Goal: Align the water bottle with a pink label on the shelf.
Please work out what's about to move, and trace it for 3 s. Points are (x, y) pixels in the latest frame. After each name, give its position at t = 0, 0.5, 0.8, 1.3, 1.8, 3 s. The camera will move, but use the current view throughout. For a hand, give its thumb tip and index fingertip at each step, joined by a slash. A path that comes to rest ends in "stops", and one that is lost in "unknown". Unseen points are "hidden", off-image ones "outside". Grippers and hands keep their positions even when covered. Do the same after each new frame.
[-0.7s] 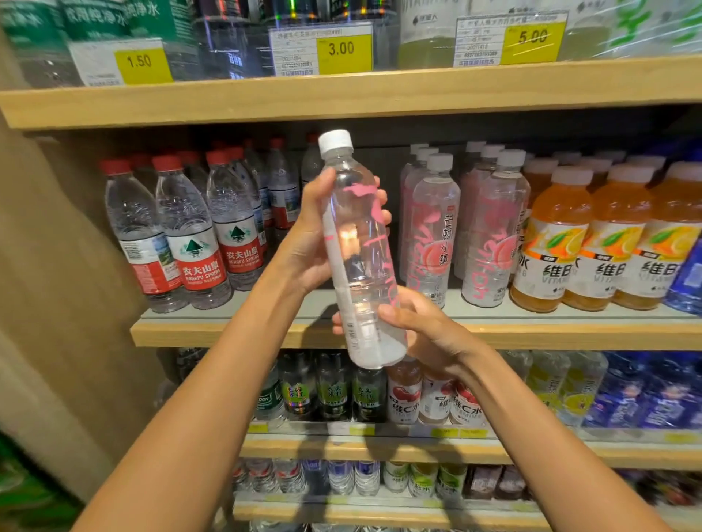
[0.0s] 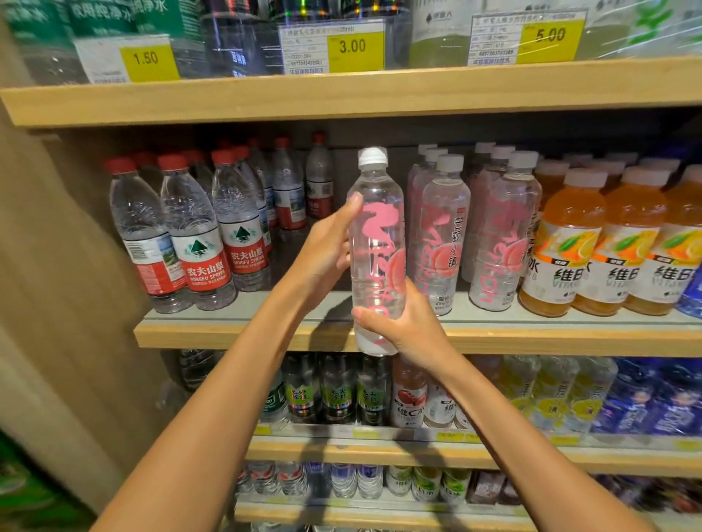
clear water bottle with pink label: (377, 255) (374, 239) (383, 241) (398, 241) (395, 239) (379, 236)
left hand: (365, 199)/(384, 212) (396, 239)/(374, 214) (403, 240)/(379, 230) (436, 267)/(392, 231) (433, 261)/(391, 244) (386, 274)/(373, 253)
right hand: (354, 312)/(369, 285) (365, 294)/(390, 262) (495, 285)/(524, 267) (479, 273)/(523, 260) stops

